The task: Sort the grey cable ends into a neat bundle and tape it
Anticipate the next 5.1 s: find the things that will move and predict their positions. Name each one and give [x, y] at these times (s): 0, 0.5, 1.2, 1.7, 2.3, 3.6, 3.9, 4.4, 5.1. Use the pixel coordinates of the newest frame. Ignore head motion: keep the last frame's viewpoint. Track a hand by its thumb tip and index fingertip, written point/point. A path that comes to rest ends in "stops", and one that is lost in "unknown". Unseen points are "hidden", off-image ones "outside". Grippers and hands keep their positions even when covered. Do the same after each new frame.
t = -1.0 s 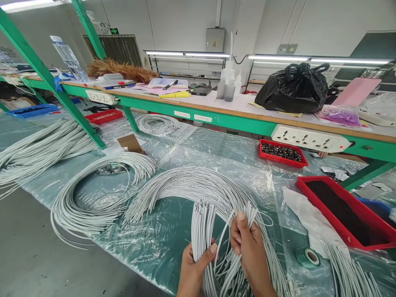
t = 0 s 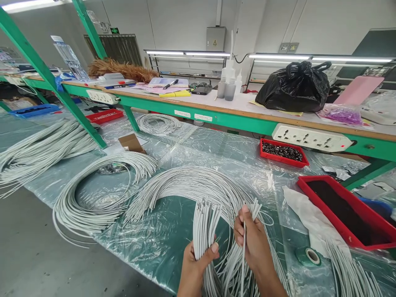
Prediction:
bundle of grey cables: [234, 256] [230, 258] [230, 258] [230, 259] [232, 261] [227, 258] [226, 258] [227, 257] [231, 254]
left hand: [216, 240]/[213, 239] [215, 238]/[215, 243] [215, 238]/[212, 246] [216, 238]/[214, 247] [215, 236]/[212, 253] [216, 239]/[216, 246] [215, 237]/[214, 245] [219, 240]/[218, 244] [214, 240]/[211, 238]
right hand: [241, 206]/[241, 224] [222, 214]/[222, 223] [220, 215]/[221, 220] [225, 211]/[226, 226] [235, 213]/[233, 231] [217, 217]/[216, 218] [218, 218]/[219, 224] [220, 215]/[219, 218] [235, 212]/[235, 228]

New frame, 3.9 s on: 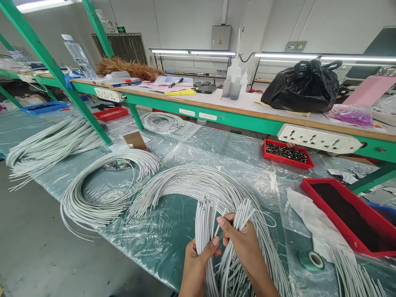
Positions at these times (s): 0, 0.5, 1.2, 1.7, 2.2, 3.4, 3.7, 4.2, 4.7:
left hand: [218, 235]/[217, 242] [222, 237]/[220, 242] [217, 237]/[214, 236] [215, 238]/[211, 242] [215, 239]/[213, 246] [220, 241]/[210, 256] [215, 239]/[209, 257] [213, 239]/[213, 245] [217, 242]/[215, 249]
right hand: [221, 216]/[222, 222] [223, 213]/[222, 216] [239, 211]/[238, 227] [221, 214]/[223, 218] [219, 218]/[221, 221] [224, 213]/[226, 225] [230, 211]/[229, 222] [229, 211]/[227, 222] [222, 215]/[220, 218]

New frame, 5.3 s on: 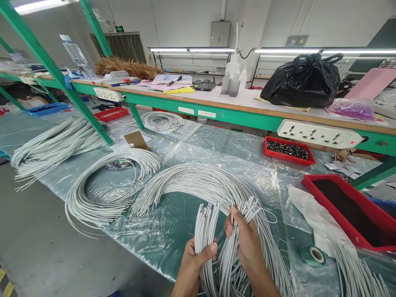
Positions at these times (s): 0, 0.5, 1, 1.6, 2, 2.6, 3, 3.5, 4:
left hand: [215, 239]/[214, 242] [214, 234]/[214, 243] [216, 238]/[215, 248] [216, 240]/[214, 246] [209, 234]/[209, 247] [214, 234]/[213, 246] [217, 234]/[211, 254] [213, 232]/[211, 248] [215, 233]/[212, 247]
right hand: [233, 207]/[229, 227] [232, 208]/[232, 231] [219, 213]/[218, 221] [217, 214]/[218, 215] [232, 210]/[226, 226] [230, 206]/[228, 216] [219, 213]/[220, 213] [224, 210]/[224, 215] [221, 211]/[221, 212]

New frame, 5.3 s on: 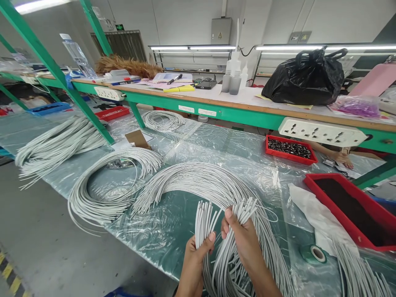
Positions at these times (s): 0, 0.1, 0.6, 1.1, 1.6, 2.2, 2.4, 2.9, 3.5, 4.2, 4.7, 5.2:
left hand: [214, 229]/[209, 247] [213, 230]/[208, 250] [213, 231]/[210, 251] [213, 231]/[211, 244] [210, 232]/[205, 251] [214, 233]/[213, 243] [211, 231]/[212, 233] [214, 230]/[212, 246] [210, 232]/[208, 238] [215, 228]/[213, 238] [217, 232]/[213, 244] [213, 230]/[210, 247]
right hand: [226, 208]/[223, 225] [220, 212]/[218, 216] [216, 214]/[219, 215] [219, 212]/[221, 224] [225, 211]/[223, 219] [221, 214]/[221, 218] [225, 210]/[227, 227] [227, 210]/[227, 226] [227, 208]/[228, 221] [221, 216]/[223, 224] [221, 217]/[220, 216] [225, 214]/[224, 216]

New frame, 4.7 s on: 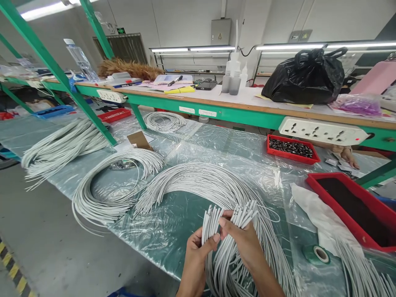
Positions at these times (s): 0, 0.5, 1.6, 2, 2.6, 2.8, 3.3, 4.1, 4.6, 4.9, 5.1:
left hand: [218, 231]/[214, 243] [215, 229]/[212, 246] [212, 229]/[211, 233] [218, 232]/[218, 233] [223, 229]/[223, 233] [224, 229]/[224, 233] [217, 230]/[216, 241] [214, 229]/[212, 233] [219, 231]/[218, 232] [212, 228]/[209, 237] [217, 230]/[215, 234]
right hand: [222, 217]/[221, 215] [226, 213]/[225, 215] [223, 218]/[224, 222] [233, 212]/[232, 220] [226, 219]/[226, 219] [226, 220]/[224, 220] [220, 220]/[221, 220] [223, 216]/[222, 225] [218, 218]/[220, 219] [227, 216]/[226, 223] [219, 219]/[220, 223]

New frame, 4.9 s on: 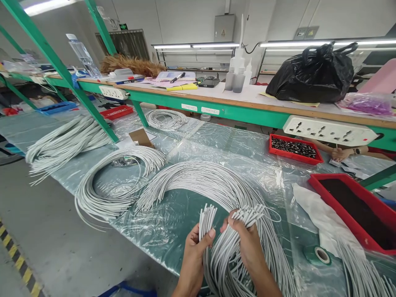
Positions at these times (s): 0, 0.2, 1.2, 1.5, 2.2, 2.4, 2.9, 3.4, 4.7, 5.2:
left hand: [213, 227]/[210, 235] [218, 228]/[216, 232] [213, 228]/[209, 239] [218, 229]/[215, 233] [220, 231]/[218, 230] [214, 227]/[212, 239] [217, 229]/[217, 229] [216, 228]/[212, 247] [216, 228]/[214, 237] [214, 228]/[212, 236]
right hand: [228, 215]/[227, 222] [220, 217]/[221, 221] [227, 216]/[228, 221] [218, 218]/[219, 219] [219, 216]/[222, 218] [226, 215]/[226, 223] [217, 218]/[221, 219] [218, 219]/[219, 219] [223, 215]/[225, 220] [225, 215]/[227, 223]

